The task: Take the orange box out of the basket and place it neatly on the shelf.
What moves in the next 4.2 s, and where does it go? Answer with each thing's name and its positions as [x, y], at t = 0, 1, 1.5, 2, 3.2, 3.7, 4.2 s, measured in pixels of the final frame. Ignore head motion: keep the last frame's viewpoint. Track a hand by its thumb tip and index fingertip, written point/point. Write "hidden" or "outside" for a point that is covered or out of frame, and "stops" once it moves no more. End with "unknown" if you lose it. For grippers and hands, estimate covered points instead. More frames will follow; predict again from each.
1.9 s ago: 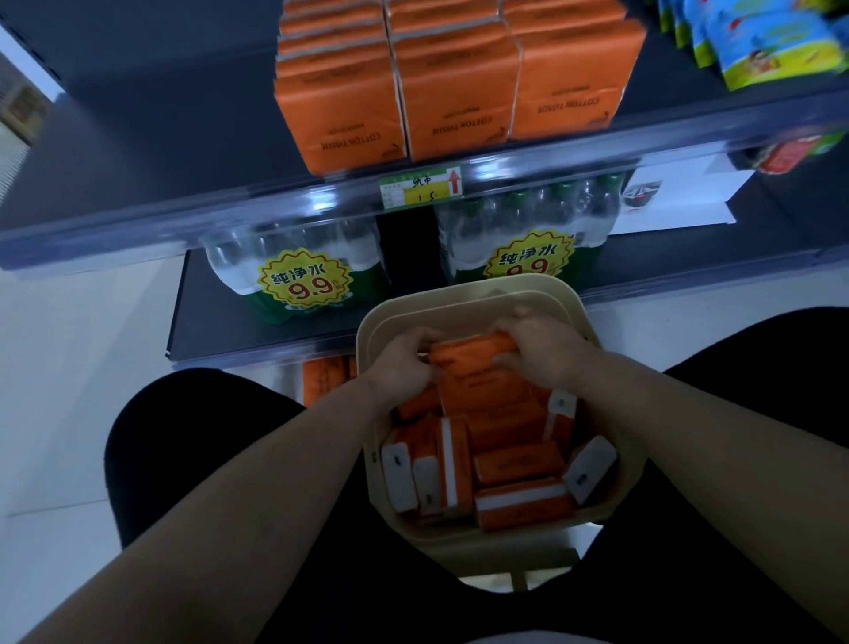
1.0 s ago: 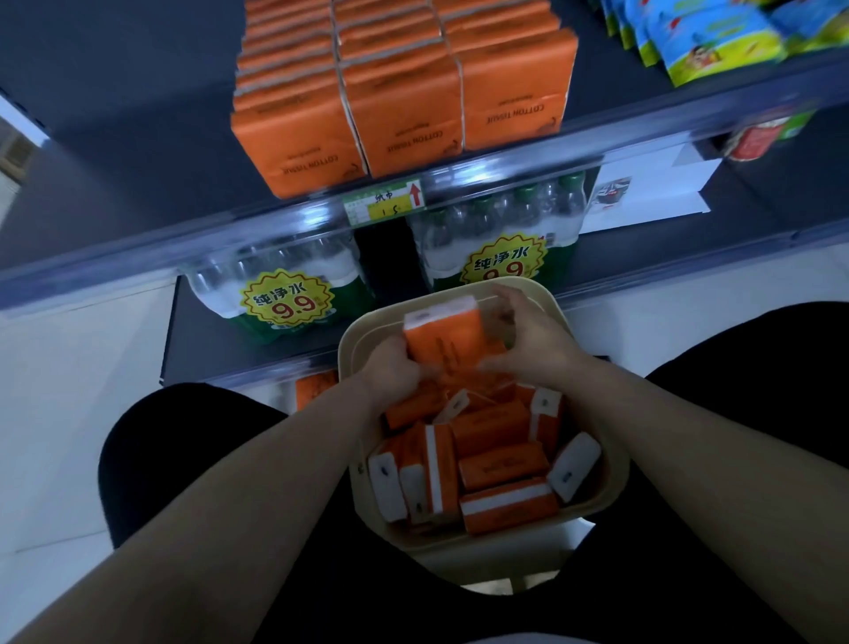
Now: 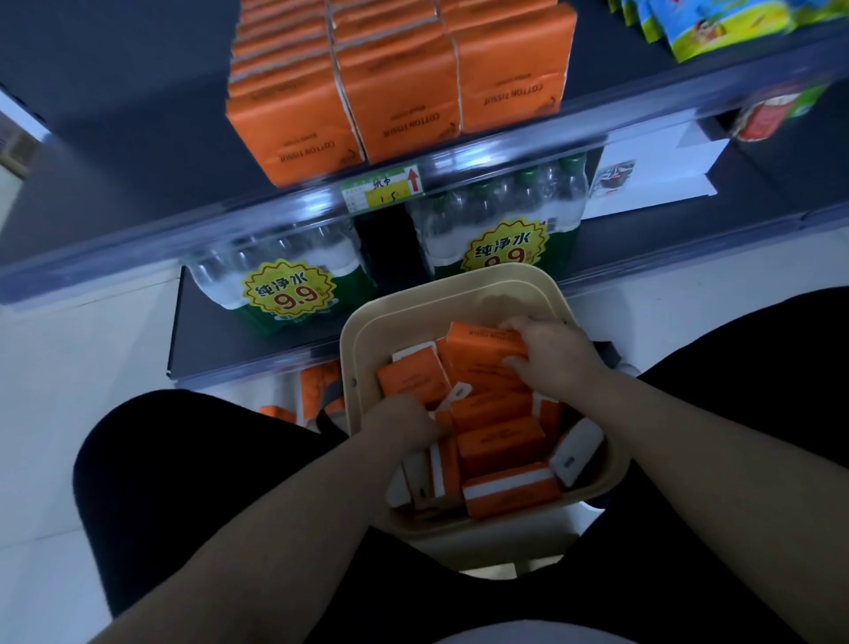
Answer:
orange tissue pack: [484, 352] [452, 311] [328, 137] [239, 41] [198, 131] [203, 103] [207, 77]
orange tissue pack: [442, 467] [394, 385] [139, 120] [115, 81] [176, 89] [200, 31] [195, 10]
left hand: [465, 419]/[440, 409] [376, 367]/[378, 333] [107, 157]/[63, 116] [73, 101]/[39, 69] [140, 93]/[140, 46] [157, 17]/outside outside
right hand: [501, 354]/[497, 319] [470, 310]/[463, 273] [341, 125]/[338, 78] [242, 14]/outside [191, 90]/[162, 59] unknown

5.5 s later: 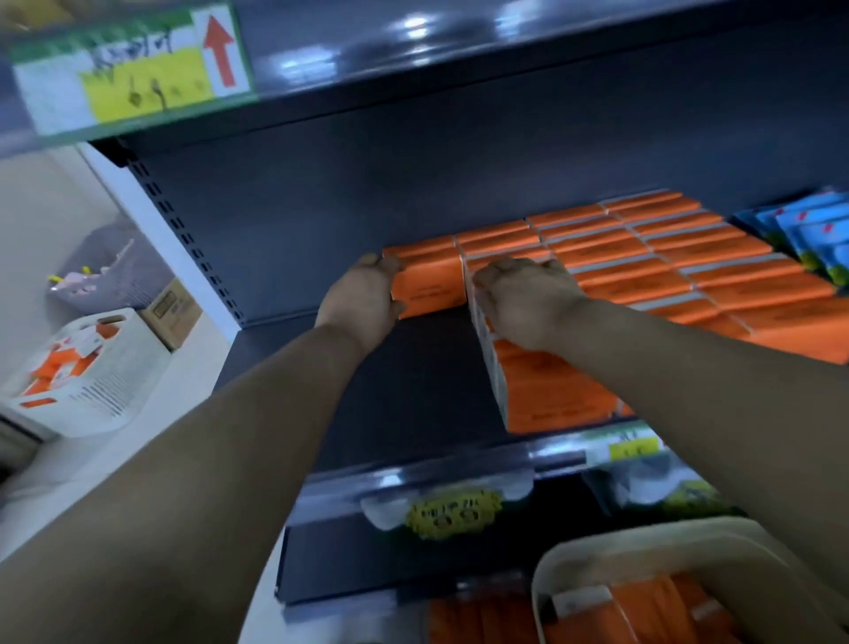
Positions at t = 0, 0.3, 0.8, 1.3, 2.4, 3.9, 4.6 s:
orange tissue pack: outside outside outside outside outside [388, 381] [422, 303]
orange tissue pack: outside outside outside outside outside [472, 432] [431, 362]
left hand: [401, 300]/[400, 259] [443, 349]/[445, 296] [674, 573]/[671, 517] outside outside [342, 370]/[352, 342] [391, 312]/[391, 289]
right hand: [476, 288]/[479, 278] [524, 345]/[518, 313] [796, 590]/[764, 522] outside outside [517, 420]/[478, 366] [451, 338]/[431, 307]

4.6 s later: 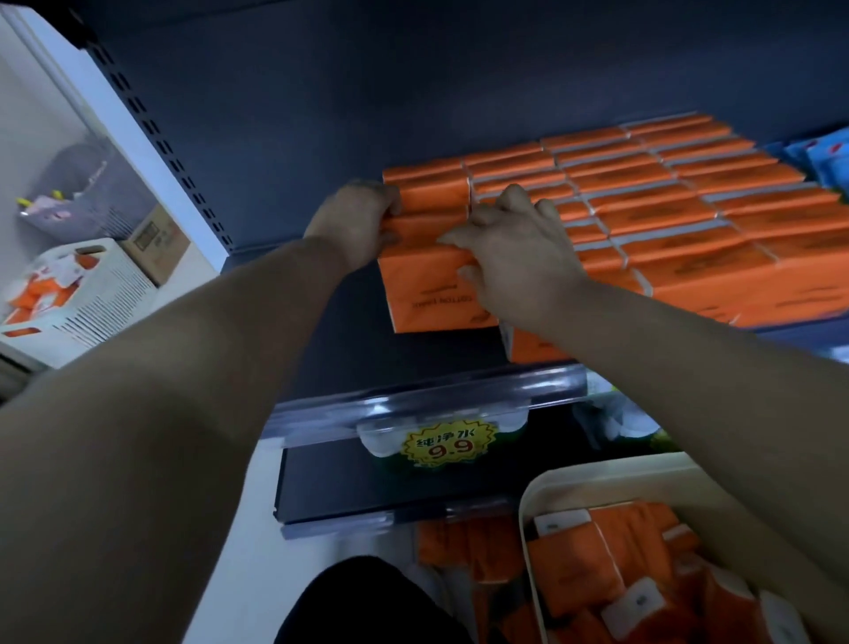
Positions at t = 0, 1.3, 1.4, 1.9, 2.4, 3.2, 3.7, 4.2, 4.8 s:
orange tissue pack: [424, 228] [423, 202] stops
orange tissue pack: [435, 285] [427, 245] [427, 244] [433, 252] stops
orange tissue pack: outside outside outside outside outside outside outside outside [630, 549]
left hand: [392, 236]/[393, 210] [376, 215]/[382, 205] [378, 219]/[384, 208] [447, 264]/[459, 239] [662, 469]/[669, 442] [660, 590]/[658, 565] outside outside [625, 557]/[618, 504]
right hand: [458, 258]/[437, 225] [451, 212]/[440, 181] [460, 226]/[445, 185] [530, 281]/[526, 237] [778, 510]/[759, 454] [803, 636]/[765, 607] outside/[781, 632] outside/[802, 623] [738, 638]/[714, 598]

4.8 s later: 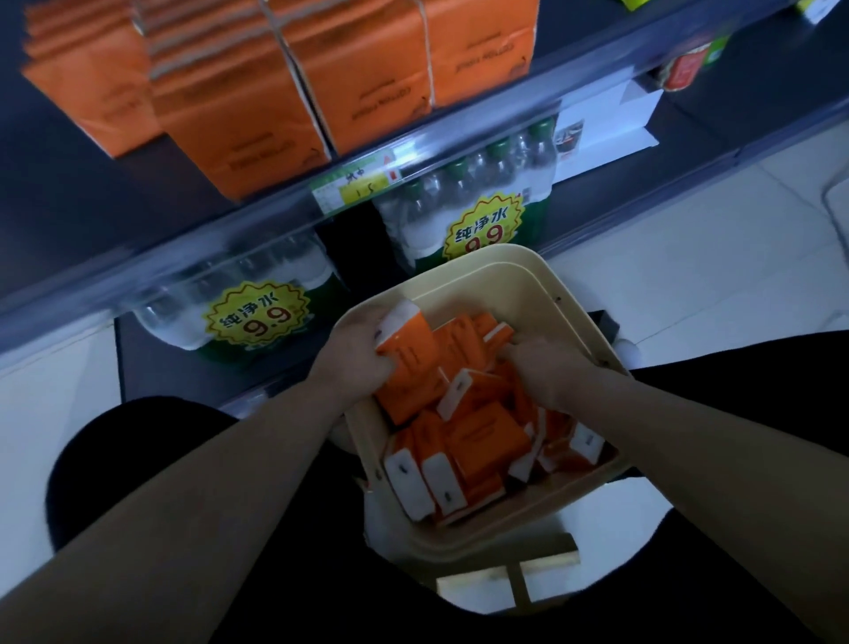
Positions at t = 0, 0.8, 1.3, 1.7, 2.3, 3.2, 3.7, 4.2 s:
orange tissue pack: [406, 343] [387, 347] [387, 358] [357, 323] [176, 217] [75, 103] [82, 75] [82, 75]
orange tissue pack: [474, 393] [469, 381] [467, 351] [463, 328] [380, 247] [115, 194] [88, 140] [114, 127]
left hand: [400, 349]/[398, 312] [374, 356]/[362, 321] [367, 365]/[366, 315] [328, 335]/[313, 309] [129, 214]/[70, 163] [38, 134]/[7, 86] outside [74, 152]/[32, 91]
right hand: [500, 379]/[490, 359] [477, 376]/[480, 358] [494, 367]/[493, 323] [485, 339]/[489, 298] [417, 238]/[404, 177] [136, 145]/[88, 94] [113, 98]/[78, 42] [155, 106]/[119, 44]

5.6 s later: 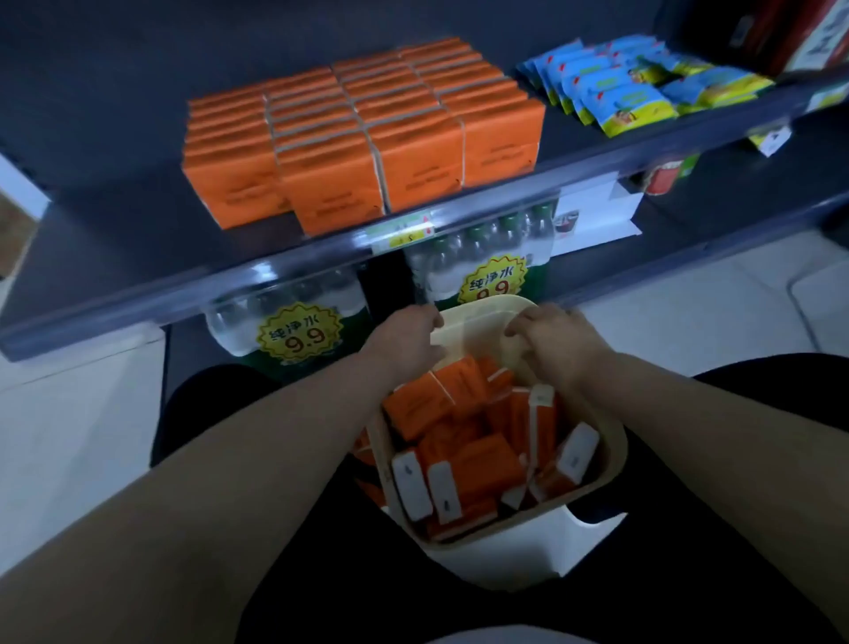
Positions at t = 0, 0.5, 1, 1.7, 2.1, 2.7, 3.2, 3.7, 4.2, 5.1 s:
orange tissue pack: [411, 485] [411, 485] [411, 485] [423, 497] [437, 438] [419, 368] [269, 237] [243, 194] [246, 194] [230, 172]
orange tissue pack: [541, 425] [541, 425] [505, 414] [511, 420] [517, 395] [487, 352] [415, 299] [352, 255] [348, 265] [283, 251]
left hand: [445, 348]/[439, 319] [462, 379]/[457, 371] [444, 412]/[433, 419] [475, 476]/[455, 444] [437, 402]/[438, 392] [404, 375]/[405, 324] [241, 254]/[242, 202] [203, 198]/[216, 158] [224, 196]/[186, 149] [244, 280]/[207, 220]
right hand: [524, 347]/[504, 326] [532, 389]/[514, 376] [511, 408]/[503, 384] [511, 415]/[505, 389] [516, 385]/[517, 358] [485, 344]/[489, 316] [421, 284]/[418, 248] [370, 233]/[370, 205] [363, 236]/[365, 218] [276, 245]/[260, 198]

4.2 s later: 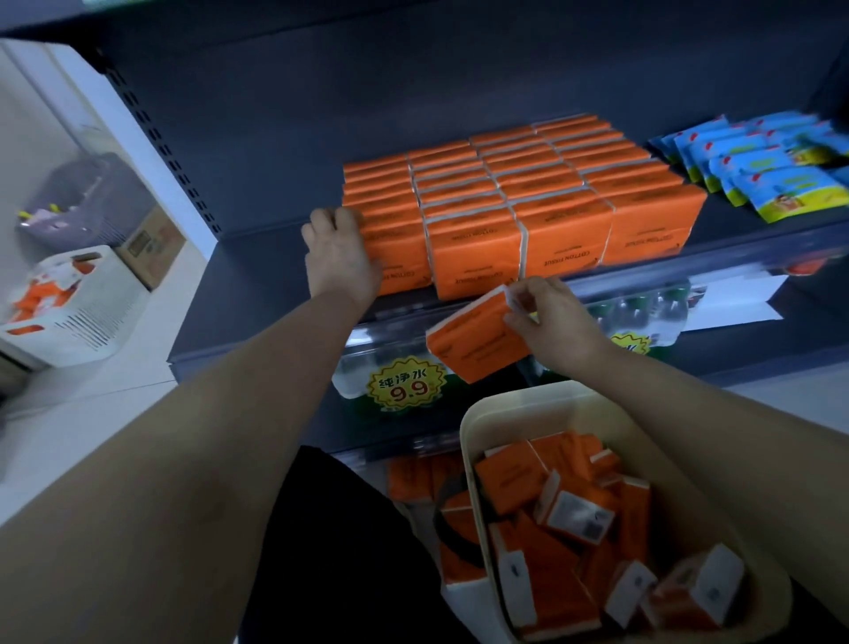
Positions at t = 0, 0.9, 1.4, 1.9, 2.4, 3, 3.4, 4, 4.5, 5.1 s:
orange tissue pack: [394, 259] [383, 238] [383, 238] [383, 238] [383, 238] [383, 238] [383, 238] hidden hidden hidden
orange tissue pack: [479, 335] [427, 320] [386, 274] [392, 273] [391, 275] stops
orange tissue pack: [511, 477] [511, 477] [511, 477] [511, 477] [511, 477] [511, 477] [511, 477] [511, 477] [524, 472] [548, 454]
orange tissue pack: [577, 510] [577, 510] [577, 510] [577, 510] [577, 510] [577, 510] [577, 510] [577, 510] [573, 506] [587, 474]
left hand: [376, 259]/[352, 218] [394, 346]/[369, 287] [345, 281]/[345, 254] [359, 279]/[348, 246] [362, 274]/[342, 234] [412, 319]/[407, 293] [516, 412]/[508, 378] [536, 458]/[529, 445] [525, 456]/[519, 441] [545, 484]/[544, 442]
right hand: [505, 312]/[506, 293] [430, 317]/[420, 272] [455, 298]/[417, 235] [455, 298]/[416, 226] [465, 305]/[419, 227] [528, 346]/[487, 277] [626, 419]/[597, 362] [606, 494]/[590, 463] [573, 473]/[566, 448] [582, 423]/[587, 442]

